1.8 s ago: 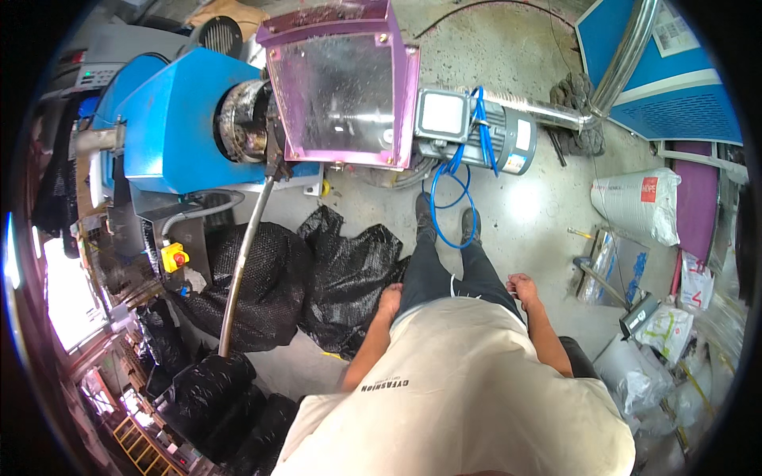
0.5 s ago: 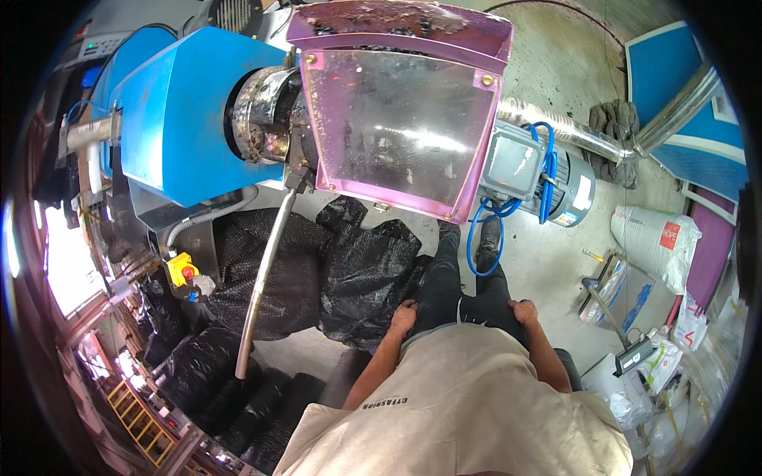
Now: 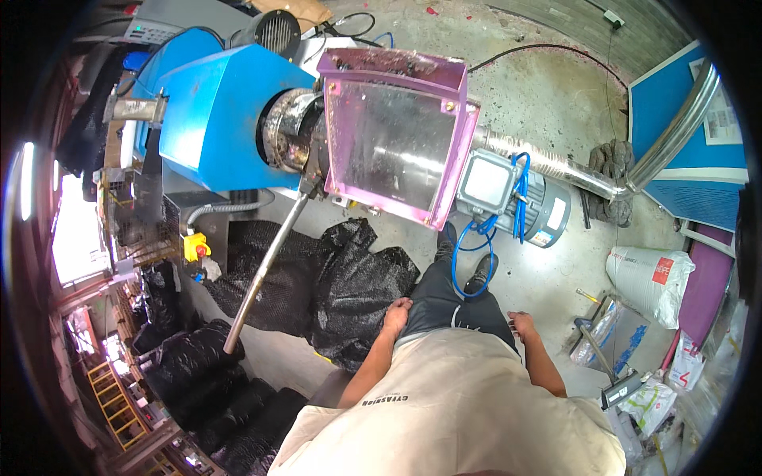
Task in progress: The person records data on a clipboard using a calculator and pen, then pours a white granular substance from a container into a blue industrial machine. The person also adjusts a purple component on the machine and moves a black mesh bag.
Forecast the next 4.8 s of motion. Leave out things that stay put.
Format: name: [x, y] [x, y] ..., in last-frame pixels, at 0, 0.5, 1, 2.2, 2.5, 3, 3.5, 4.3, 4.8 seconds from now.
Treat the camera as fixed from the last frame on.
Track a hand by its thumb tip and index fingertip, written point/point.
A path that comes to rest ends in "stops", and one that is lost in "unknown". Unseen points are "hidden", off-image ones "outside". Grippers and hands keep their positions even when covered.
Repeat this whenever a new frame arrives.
left hand: [410, 302]/[409, 301] [414, 284]/[409, 283] [415, 278]/[413, 272] [423, 282]/[425, 284] [432, 287]/[435, 287] [444, 287]/[448, 288] [445, 286]/[447, 286] [439, 291]/[442, 292] [407, 254]/[419, 244]
right hand: [507, 313]/[508, 317] [498, 321]/[499, 325] [502, 314]/[500, 319] [433, 66]/[390, 57] [440, 67]/[383, 65] [425, 74]/[386, 82] [424, 70]/[398, 80] [450, 71]/[417, 76] [454, 77]/[417, 75]

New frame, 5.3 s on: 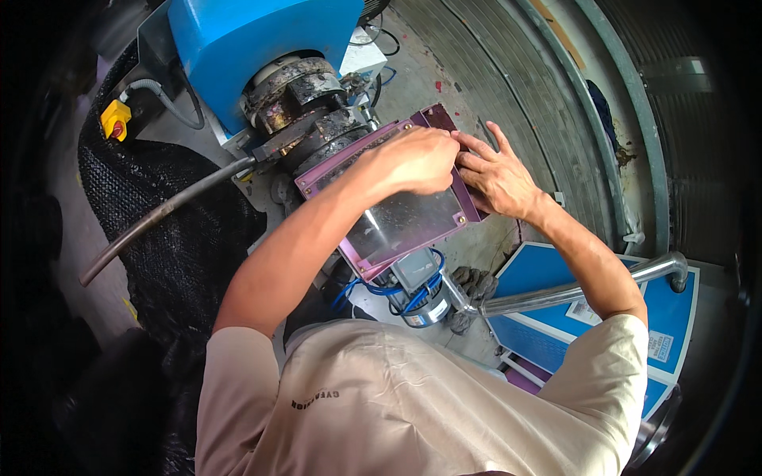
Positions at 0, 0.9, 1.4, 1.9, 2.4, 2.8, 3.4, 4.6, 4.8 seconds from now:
left hand: [437, 170]/[441, 152] [321, 141]/[353, 100] [296, 317]/[295, 318] [262, 315]/[262, 317] [268, 365]/[273, 368] [256, 388]/[255, 381] [252, 434]/[254, 430] [154, 361]/[159, 357] [147, 341]/[151, 340]
right hand: [471, 192]/[460, 174] [475, 190]/[460, 171] [562, 214]/[563, 201] [452, 328]/[457, 318] [423, 367]/[424, 357] [377, 374]/[372, 369] [246, 415]/[235, 409] [83, 298]/[83, 299] [74, 282]/[74, 285]

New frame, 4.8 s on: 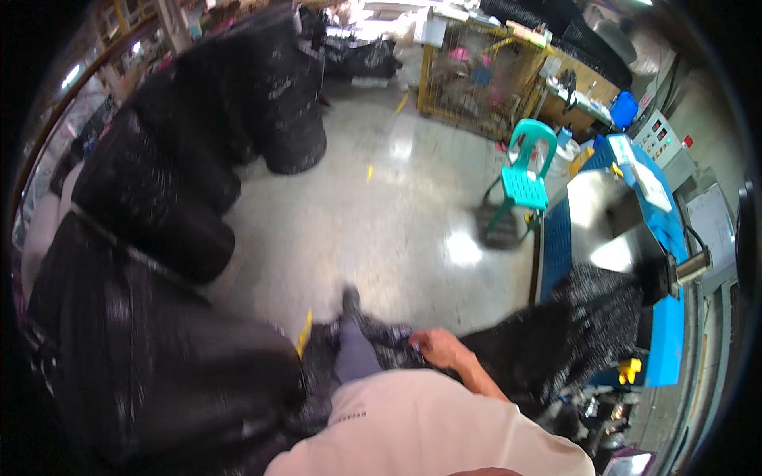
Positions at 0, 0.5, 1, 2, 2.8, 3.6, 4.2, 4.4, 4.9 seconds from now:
left hand: [341, 405]/[343, 407] [290, 205]/[291, 206] [368, 159]/[367, 162] [401, 84]/[401, 88] [442, 83]/[440, 85] [461, 127]/[458, 130] [475, 175]/[473, 180] [480, 198]/[479, 205] [523, 254]/[520, 267]
right hand: [423, 345]/[411, 341] [457, 274]/[455, 273] [441, 234]/[440, 235] [466, 98]/[465, 100] [479, 134]/[477, 135] [394, 131]/[391, 134] [418, 180]/[418, 181] [419, 203]/[417, 203] [477, 325]/[470, 331]

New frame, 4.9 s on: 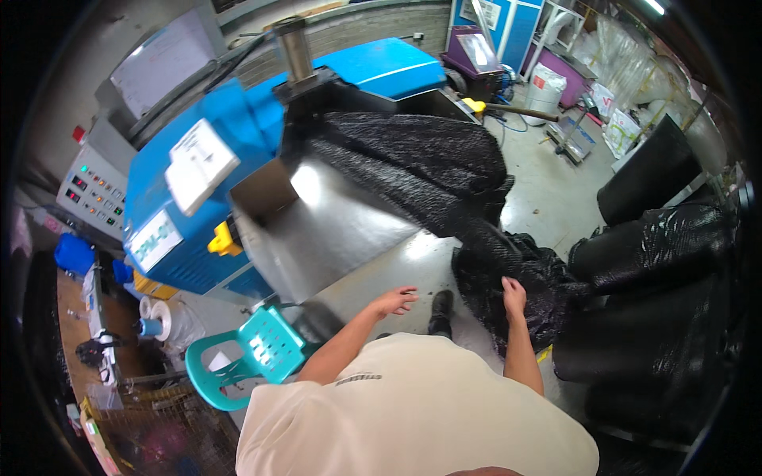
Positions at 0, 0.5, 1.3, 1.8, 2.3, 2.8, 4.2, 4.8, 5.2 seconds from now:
black bubble wrap sheet: [441, 190] [441, 186] [387, 166] [377, 209] [365, 204] [373, 185] [375, 185] [376, 188] [376, 194]
white foam block: [200, 164] [200, 164] [200, 164] [200, 164] [195, 159] [371, 110] [341, 121] [333, 123] [320, 136]
left hand: [417, 298]/[416, 289] [444, 231]/[429, 246] [339, 203]/[355, 199] [326, 232]/[333, 228] [329, 226]/[335, 221] [325, 228]/[329, 225] [362, 205]/[338, 191] [354, 206]/[335, 188] [341, 189]/[346, 182]
right hand: [504, 278]/[505, 279] [499, 200]/[498, 188] [399, 239]/[412, 234] [312, 191]/[314, 182] [227, 157]/[209, 151] [428, 120]/[408, 102] [365, 148]/[373, 139] [366, 134]/[352, 115] [346, 148]/[333, 133]

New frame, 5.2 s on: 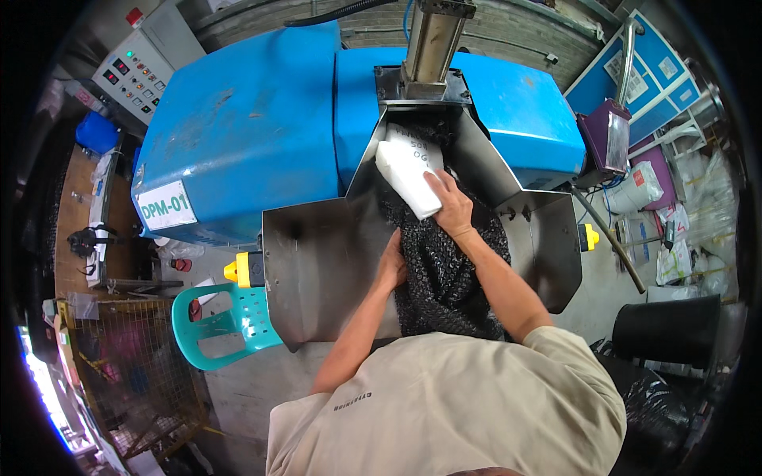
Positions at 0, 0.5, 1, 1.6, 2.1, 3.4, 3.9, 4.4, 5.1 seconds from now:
black bubble wrap sheet: [438, 268] [443, 253] [438, 250] [443, 268] [443, 268] [449, 256] [447, 266] [463, 262] [453, 272]
white foam block: [411, 169] [478, 192] [444, 165] [477, 186] [460, 243] [422, 129] [430, 162] [437, 138] [415, 121]
left hand: [403, 235]/[413, 225] [407, 253]/[403, 227] [394, 269]/[375, 243] [384, 258]/[356, 238] [442, 254]/[433, 238] [399, 228]/[393, 208] [407, 217]/[394, 194] [432, 217]/[422, 188] [438, 239]/[406, 200]
right hand: [433, 194]/[428, 171] [499, 224]/[506, 199] [477, 185]/[470, 161] [494, 219]/[503, 200] [507, 281]/[542, 255] [430, 137]/[435, 115] [441, 181]/[448, 143] [464, 153]/[463, 125] [433, 130]/[429, 106]

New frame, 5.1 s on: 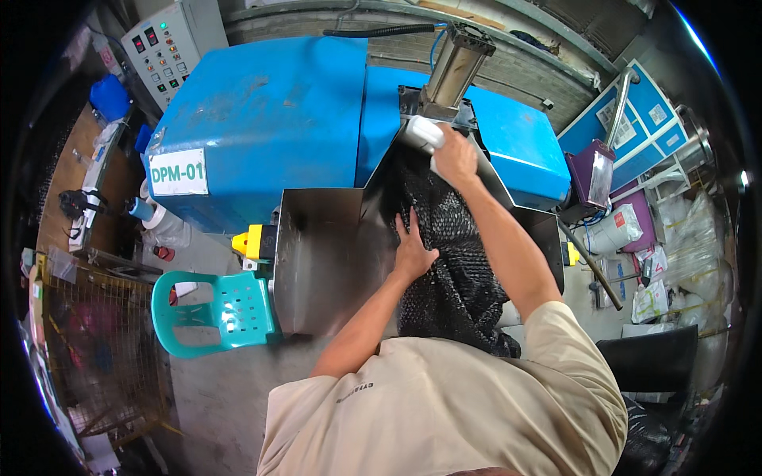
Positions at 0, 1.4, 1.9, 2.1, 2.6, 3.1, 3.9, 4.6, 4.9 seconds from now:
black bubble wrap sheet: [452, 268] [450, 266] [447, 285] [450, 290] [449, 291] [441, 278] stops
white foam block: [425, 137] [448, 158] [426, 150] [421, 162] [421, 162] [514, 194] [279, 81] [272, 94] [272, 94]
left hand: [433, 246]/[407, 208] [415, 207]/[412, 190] [423, 214]/[409, 192] [441, 231]/[412, 205] [432, 259]/[416, 226] [425, 245]/[413, 217] [389, 302]/[388, 273] [375, 304]/[376, 280] [373, 298]/[374, 277]
right hand: [440, 146]/[438, 126] [465, 172]/[467, 149] [438, 156]/[440, 130] [431, 162]/[434, 137] [436, 167]/[433, 148] [535, 218]/[543, 209] [272, 136]/[268, 91] [480, 372]/[486, 364] [438, 400]/[449, 390]

